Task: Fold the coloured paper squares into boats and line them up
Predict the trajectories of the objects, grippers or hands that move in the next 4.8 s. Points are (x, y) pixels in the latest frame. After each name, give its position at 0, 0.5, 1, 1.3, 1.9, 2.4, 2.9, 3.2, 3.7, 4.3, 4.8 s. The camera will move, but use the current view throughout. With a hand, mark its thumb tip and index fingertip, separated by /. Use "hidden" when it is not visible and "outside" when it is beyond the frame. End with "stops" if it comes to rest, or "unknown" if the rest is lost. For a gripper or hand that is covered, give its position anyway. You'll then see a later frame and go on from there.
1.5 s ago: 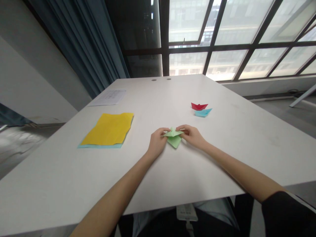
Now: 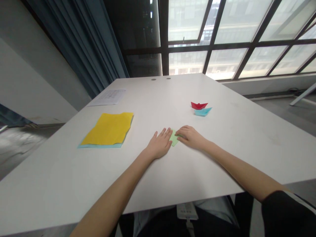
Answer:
left hand: (171, 141)/(173, 131) (172, 148)/(171, 134) (169, 138)/(172, 137) (167, 137)/(172, 131) (164, 140)/(172, 137) (167, 138)/(170, 138) (164, 132)/(167, 133) (165, 133)/(167, 132) (167, 138)/(169, 137) (170, 142)/(172, 141) (175, 143)/(175, 138)
right hand: (178, 138)/(175, 137) (180, 141)/(176, 139) (180, 135)/(178, 136) (181, 134)/(175, 131) (179, 135)/(175, 135) (181, 135)/(176, 136) (181, 138)/(176, 136) (181, 133)/(179, 132) (182, 136)/(178, 135) (182, 140)/(179, 140) (179, 140)/(176, 138)

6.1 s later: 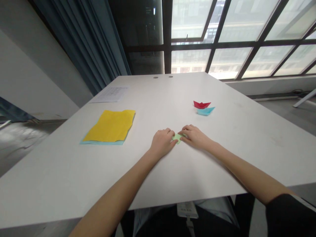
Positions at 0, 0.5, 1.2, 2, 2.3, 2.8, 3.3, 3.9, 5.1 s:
green origami paper: (178, 138) (179, 132) (178, 134) (176, 130) (177, 133) (178, 137) (176, 139) (178, 129) (182, 135)
left hand: (176, 141)/(174, 137) (177, 133)/(176, 135) (174, 132)/(174, 128) (178, 136)/(174, 131) (177, 138)/(175, 129) (177, 134)/(178, 135) (175, 131)/(177, 132) (174, 130)/(173, 126) (181, 138)/(179, 137)
right hand: (181, 139)/(178, 135) (180, 135)/(182, 134) (182, 132)/(179, 127) (180, 132)/(182, 129) (180, 130)/(180, 129) (180, 131)/(180, 132) (181, 134)/(181, 136) (182, 129)/(182, 131) (182, 128)/(182, 128)

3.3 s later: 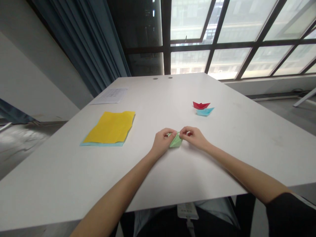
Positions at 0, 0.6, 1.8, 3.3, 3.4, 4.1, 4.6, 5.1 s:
green origami paper: (176, 140) (178, 130) (182, 136) (177, 129) (177, 129) (180, 136) (181, 140) (181, 139)
left hand: (175, 132)/(176, 133) (174, 131)/(173, 127) (181, 139)/(179, 138) (174, 130)/(174, 132) (175, 131)/(174, 132) (177, 136)/(178, 136) (181, 144)/(179, 137) (183, 146)/(179, 137)
right hand: (181, 135)/(180, 137) (182, 130)/(182, 132) (182, 128)/(182, 129) (181, 131)/(180, 129) (182, 130)/(181, 129) (184, 135)/(183, 136) (183, 143)/(181, 138) (183, 141)/(179, 135)

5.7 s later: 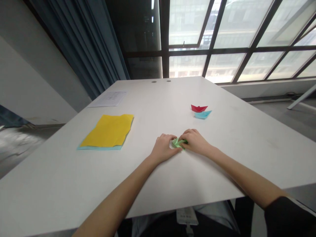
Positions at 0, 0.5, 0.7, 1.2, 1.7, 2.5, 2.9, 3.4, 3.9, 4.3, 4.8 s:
green origami paper: (179, 143) (207, 122) (207, 122) (208, 121) (211, 121) stops
yellow paper square: (109, 130) (109, 130) (109, 130) (109, 130) (109, 130) (105, 130) (113, 117) (174, 132) stops
left hand: (182, 150)/(177, 138) (177, 148)/(173, 136) (177, 149)/(173, 137) (177, 148)/(173, 137) (177, 149)/(173, 137) (126, 133)/(119, 131) (127, 123)/(126, 124) (172, 150)/(170, 150) (165, 142)/(165, 133) (155, 135)/(152, 128) (153, 133)/(154, 130)
right hand: (182, 143)/(179, 142) (211, 122)/(207, 121) (210, 123)/(206, 122) (209, 121)/(207, 119) (185, 138)/(180, 126) unknown

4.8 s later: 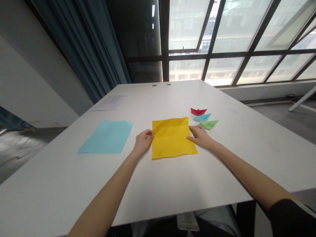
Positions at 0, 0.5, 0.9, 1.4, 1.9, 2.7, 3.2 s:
yellow paper square: (172, 138) (174, 144) (174, 144) (173, 146) (172, 146) (170, 146) (169, 139)
left hand: (153, 137)/(154, 134) (152, 138)/(156, 138) (161, 139)/(164, 140) (172, 148)/(171, 141) (167, 151)/(162, 136) (163, 144)/(160, 135) (148, 129)/(146, 132)
right hand: (187, 137)/(187, 128) (192, 135)/(189, 134) (192, 134)/(186, 136) (178, 147)/(172, 140) (180, 152)/(177, 137) (183, 153)/(179, 150) (188, 129)/(186, 131)

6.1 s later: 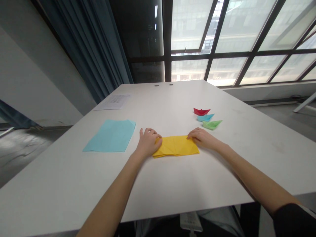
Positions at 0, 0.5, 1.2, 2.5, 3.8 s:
yellow paper square: (175, 145) (176, 145) (176, 145) (177, 139) (174, 138)
left hand: (161, 139)/(162, 139) (175, 149)/(174, 138) unknown
right hand: (194, 138)/(187, 140) (179, 150)/(175, 137) (187, 156)/(180, 142) (193, 126)/(193, 129) (194, 135)/(193, 135)

